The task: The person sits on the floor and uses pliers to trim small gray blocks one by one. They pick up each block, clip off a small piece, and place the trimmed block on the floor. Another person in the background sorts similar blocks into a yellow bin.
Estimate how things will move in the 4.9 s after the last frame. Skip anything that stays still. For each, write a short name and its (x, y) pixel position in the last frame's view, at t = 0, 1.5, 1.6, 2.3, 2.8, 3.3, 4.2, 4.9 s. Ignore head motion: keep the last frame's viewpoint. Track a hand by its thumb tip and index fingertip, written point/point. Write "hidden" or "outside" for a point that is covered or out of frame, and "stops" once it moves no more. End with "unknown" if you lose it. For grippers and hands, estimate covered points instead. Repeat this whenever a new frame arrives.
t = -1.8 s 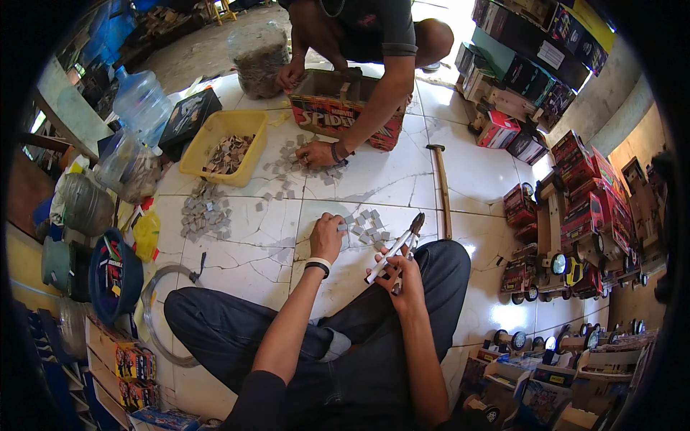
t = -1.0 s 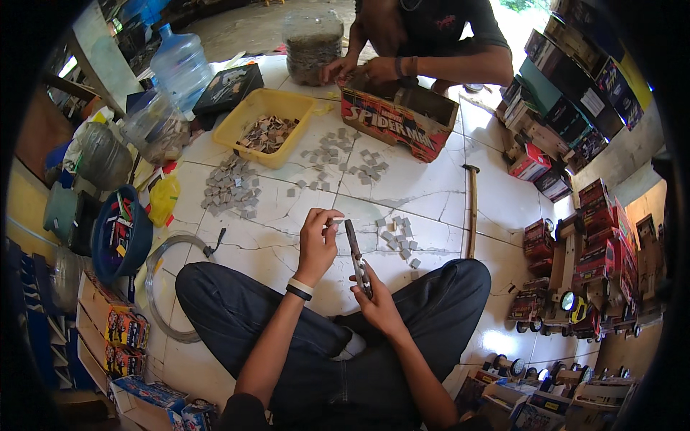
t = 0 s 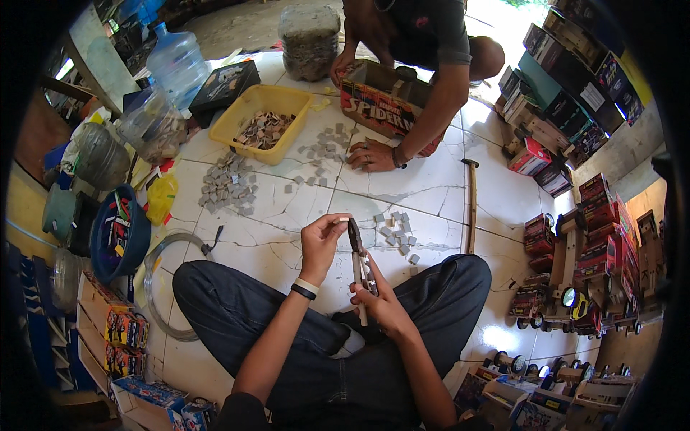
small gray block: (344, 220) (320, 218) (321, 220) (330, 215) (338, 221) (340, 218) (335, 210) (337, 210)
left hand: (345, 224)/(347, 216) (322, 214)/(328, 212) (322, 216)/(328, 214) (327, 212)/(334, 215) (334, 218)/(353, 218) (331, 215)/(351, 213) (328, 210)/(354, 211) (332, 222)/(351, 220)

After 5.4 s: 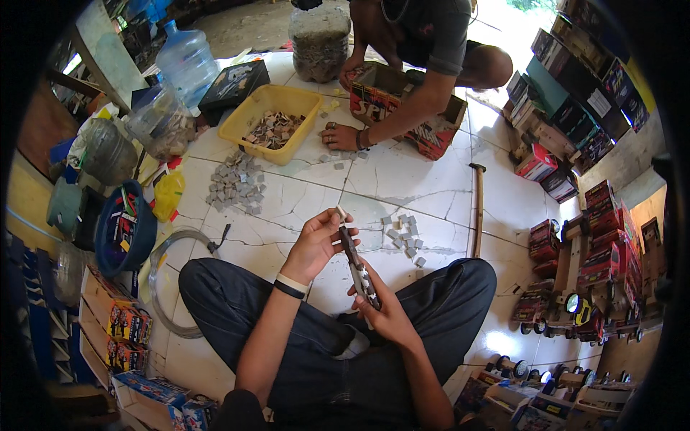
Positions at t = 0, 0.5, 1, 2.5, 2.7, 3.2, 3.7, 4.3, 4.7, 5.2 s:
pliers with white handles: (355, 262) (371, 251) (370, 251) (480, 253) (479, 262) (459, 249) (365, 255) (357, 258) stops
small gray block: (342, 212) (357, 221) (356, 221) (363, 201) stops
small gray block: hidden hidden hidden hidden hidden (376, 237) (320, 223) (333, 228) (334, 228) (338, 222)
left hand: (333, 215)/(344, 214) (353, 226)/(353, 227) (353, 225)/(354, 226) (362, 245)/(362, 235) (407, 274)/(421, 267) (370, 244)/(374, 234) (325, 229)/(328, 220) (335, 232)/(338, 223) (335, 233)/(338, 223) (339, 224)/(340, 216)
right hand: (356, 298)/(360, 260) (373, 284)/(370, 255) (371, 286)/(369, 255) (468, 269)/(474, 253) (472, 276)/(480, 255) (439, 268)/(444, 255) (360, 301)/(371, 264) (361, 312)/(363, 266) (358, 309)/(362, 266) (364, 306)/(364, 259)

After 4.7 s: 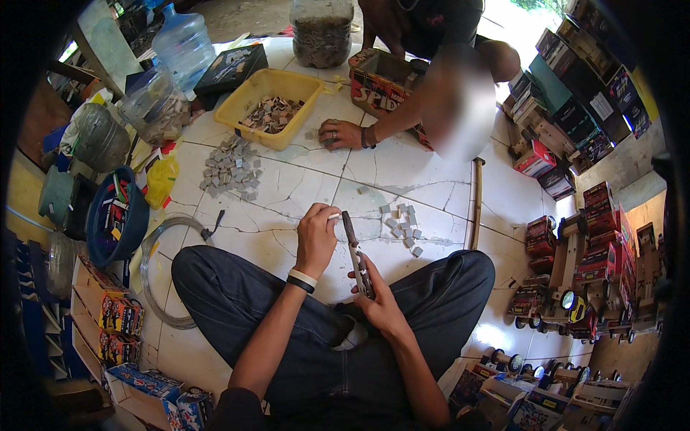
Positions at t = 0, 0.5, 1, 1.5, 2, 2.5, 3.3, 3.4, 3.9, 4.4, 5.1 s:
pliers with white handles: (355, 248) (352, 248) (368, 239) (352, 248) stops
small gray block: (334, 215) (339, 209) (327, 203) (332, 203) (335, 210) (320, 206) (318, 207) (319, 207) (320, 206) (331, 195) (330, 196)
left hand: (334, 221)/(337, 210) (338, 212)/(339, 204) (323, 202)/(331, 205) (330, 205)/(334, 200) (332, 210)/(334, 207) (320, 203)/(325, 208) (319, 203)/(324, 211) (319, 203)/(324, 211) (319, 204)/(324, 209) (325, 201)/(350, 207) (328, 207)/(344, 208)
right hand: (356, 299)/(361, 255) (362, 296)/(363, 249) (359, 289)/(375, 246) (351, 293)/(360, 252) (362, 296)/(362, 251) (356, 295)/(363, 253) (354, 294)/(360, 252) (355, 294)/(360, 252) (354, 294)/(359, 253) stops

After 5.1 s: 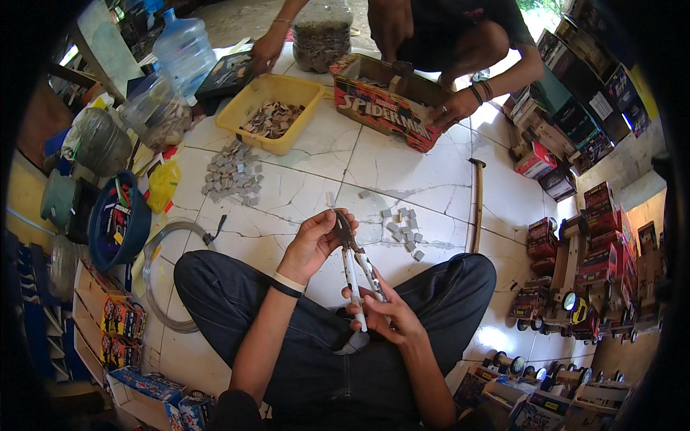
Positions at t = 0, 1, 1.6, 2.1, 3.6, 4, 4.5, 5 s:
pliers with white handles: (351, 249) (347, 256) (359, 244) (358, 243) (360, 265) (382, 263) (377, 258) (395, 244)
small gray block: (363, 194) (363, 194) (363, 194) (363, 194) (363, 194) (357, 144) (350, 97) hidden
small gray block: (331, 200) (330, 209) (341, 213) (340, 213) (335, 215) (338, 156) (342, 97) hidden
left hand: (329, 211)/(345, 213) (320, 210)/(333, 209) (339, 219)/(337, 216) (343, 221)/(341, 218) (342, 216)/(338, 214) (366, 200)/(368, 194) (348, 102)/(343, 96) (349, 210)/(350, 209)
right hand: (367, 299)/(358, 261) (356, 303)/(359, 264) (363, 291)/(363, 257) (361, 292)/(362, 258) (352, 294)/(348, 289) (367, 290)/(362, 280) (362, 290)/(355, 278) (375, 278)/(375, 262)

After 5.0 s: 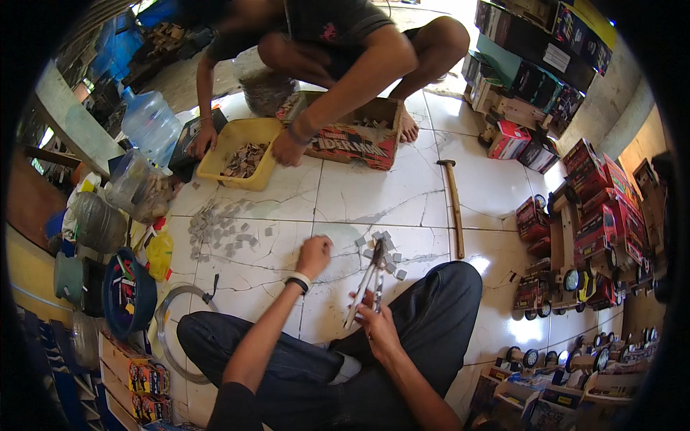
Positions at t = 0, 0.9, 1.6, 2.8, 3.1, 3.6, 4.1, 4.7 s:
pliers with white handles: (374, 269) (400, 233) (341, 277) (339, 281) (332, 278) (337, 274) (336, 276) (332, 282)
small gray block: (360, 241) (341, 245) (313, 249) (316, 252) (313, 245) (308, 245) (296, 247) (308, 248)
left hand: (328, 245)/(330, 244) (342, 249)/(342, 241) (314, 252)/(310, 248) (317, 253)/(315, 250) (311, 249)/(311, 242) (306, 246)/(306, 241) (296, 246)/(299, 241) (308, 250)/(308, 245)
right hand: (360, 306)/(359, 290) (384, 273)/(390, 249) (346, 311)/(348, 276) (340, 319)/(346, 285) (339, 318)/(339, 279) (347, 311)/(344, 272) (345, 310)/(340, 274) (350, 314)/(339, 277)

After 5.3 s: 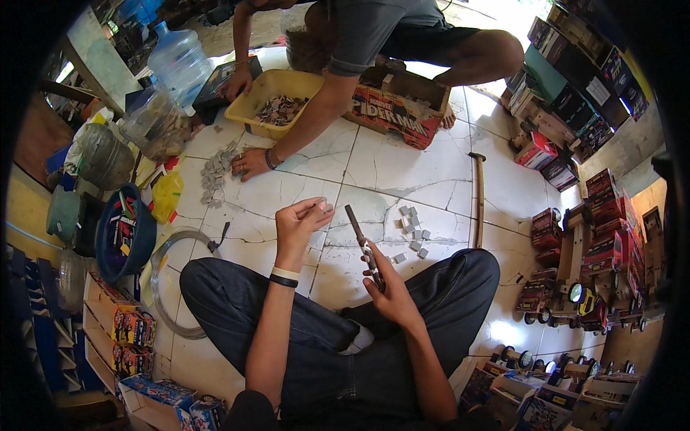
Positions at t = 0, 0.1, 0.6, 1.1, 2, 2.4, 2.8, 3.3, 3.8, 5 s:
pliers with white handles: (362, 241) (360, 242) (359, 243) (359, 243) (352, 245) (351, 247) (356, 240) (361, 238) (359, 238) (429, 245)
small gray block: (323, 206) (325, 207) (326, 207) (325, 208) (327, 197) (328, 199) (329, 200) (340, 206) (339, 208) hidden
left hand: (324, 204)/(325, 201) (325, 204)/(326, 201) (327, 205)/(329, 203) (326, 205)/(328, 203) (328, 210)/(346, 208) (326, 211)/(344, 206) (325, 207)/(333, 203) (341, 213)/(343, 208) (342, 214)/(345, 208) (382, 266)/(384, 256)
right hand: (367, 280)/(369, 242) (365, 281)/(368, 242) (367, 281)/(367, 242) (367, 283)/(366, 243) (362, 290)/(357, 253) (360, 288)/(359, 247) (359, 281)/(363, 242) (361, 278)/(367, 243) (352, 281)/(345, 268) (418, 255)/(419, 246)

